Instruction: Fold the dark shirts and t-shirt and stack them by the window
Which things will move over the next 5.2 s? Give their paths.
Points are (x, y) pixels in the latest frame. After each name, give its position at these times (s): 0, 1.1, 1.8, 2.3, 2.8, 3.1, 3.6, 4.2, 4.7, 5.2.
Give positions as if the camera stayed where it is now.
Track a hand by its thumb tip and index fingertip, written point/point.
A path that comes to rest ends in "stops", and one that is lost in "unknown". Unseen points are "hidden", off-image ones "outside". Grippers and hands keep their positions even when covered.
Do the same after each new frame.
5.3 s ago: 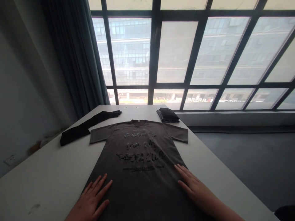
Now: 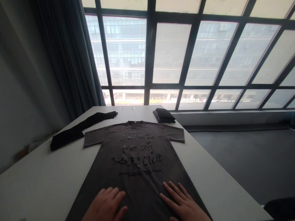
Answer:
left hand: (127, 199)/(129, 190) (139, 170)/(140, 158) (120, 164)/(120, 154) (136, 161)/(133, 152) (140, 165)/(139, 156) (130, 159)/(130, 151) (141, 155)/(139, 148) (136, 144)/(132, 139) (118, 143)/(116, 137) (127, 140)/(127, 136)
right hand: (170, 220)/(159, 195) (145, 179)/(143, 162) (153, 164)/(154, 153) (158, 162)/(160, 151) (158, 163)/(160, 151) unknown

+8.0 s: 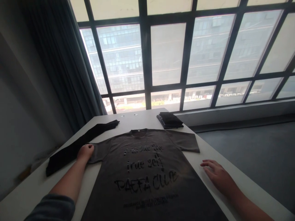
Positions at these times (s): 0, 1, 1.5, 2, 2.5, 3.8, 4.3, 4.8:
left hand: (93, 146)/(93, 147) (123, 157)/(123, 150) (95, 172)/(98, 166) (120, 194)/(127, 178) (121, 197)/(127, 178) (121, 198)/(128, 178) (120, 196)/(126, 177) (119, 195)/(125, 177)
right hand: (205, 167)/(201, 166) (203, 168)/(199, 168) (196, 166)/(194, 167) (192, 166)/(193, 167) (185, 166)/(179, 160) (140, 171)/(140, 157) (145, 163)/(144, 152) (190, 139)/(191, 140)

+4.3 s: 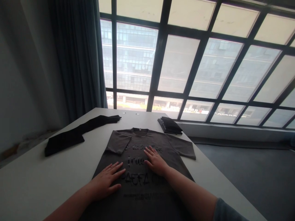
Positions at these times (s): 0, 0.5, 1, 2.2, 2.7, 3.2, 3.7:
left hand: (121, 186)/(127, 170) (119, 185)/(126, 170) (116, 184)/(125, 173) stops
right hand: (145, 160)/(145, 150) (188, 146)/(189, 147) (190, 147)/(192, 148) (155, 152)/(155, 145) (154, 148)/(154, 143) (176, 157)/(174, 154) (180, 156)/(178, 154)

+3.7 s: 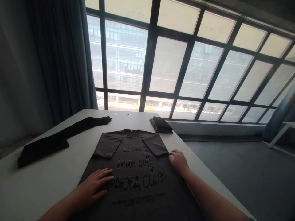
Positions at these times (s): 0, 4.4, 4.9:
dark gray printed t-shirt: (136, 174) (142, 180) (142, 184)
left hand: (103, 191)/(114, 178) outside outside
right hand: (170, 156)/(168, 154) (117, 148)/(120, 142) (119, 149)/(121, 145)

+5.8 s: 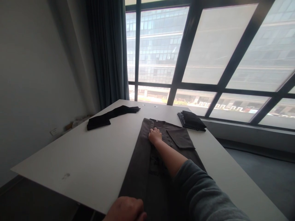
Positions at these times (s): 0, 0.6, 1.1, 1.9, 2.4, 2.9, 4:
left hand: (137, 212)/(139, 214) (136, 204)/(144, 183) (138, 208)/(146, 185) (141, 202)/(148, 183) (140, 197)/(146, 180) (135, 197)/(141, 179) outside
right hand: (149, 133)/(150, 131) (136, 141)/(140, 134) (136, 140)/(140, 133) (146, 129)/(150, 126) (146, 127)/(149, 124) (148, 125)/(152, 122) (194, 149)/(190, 143)

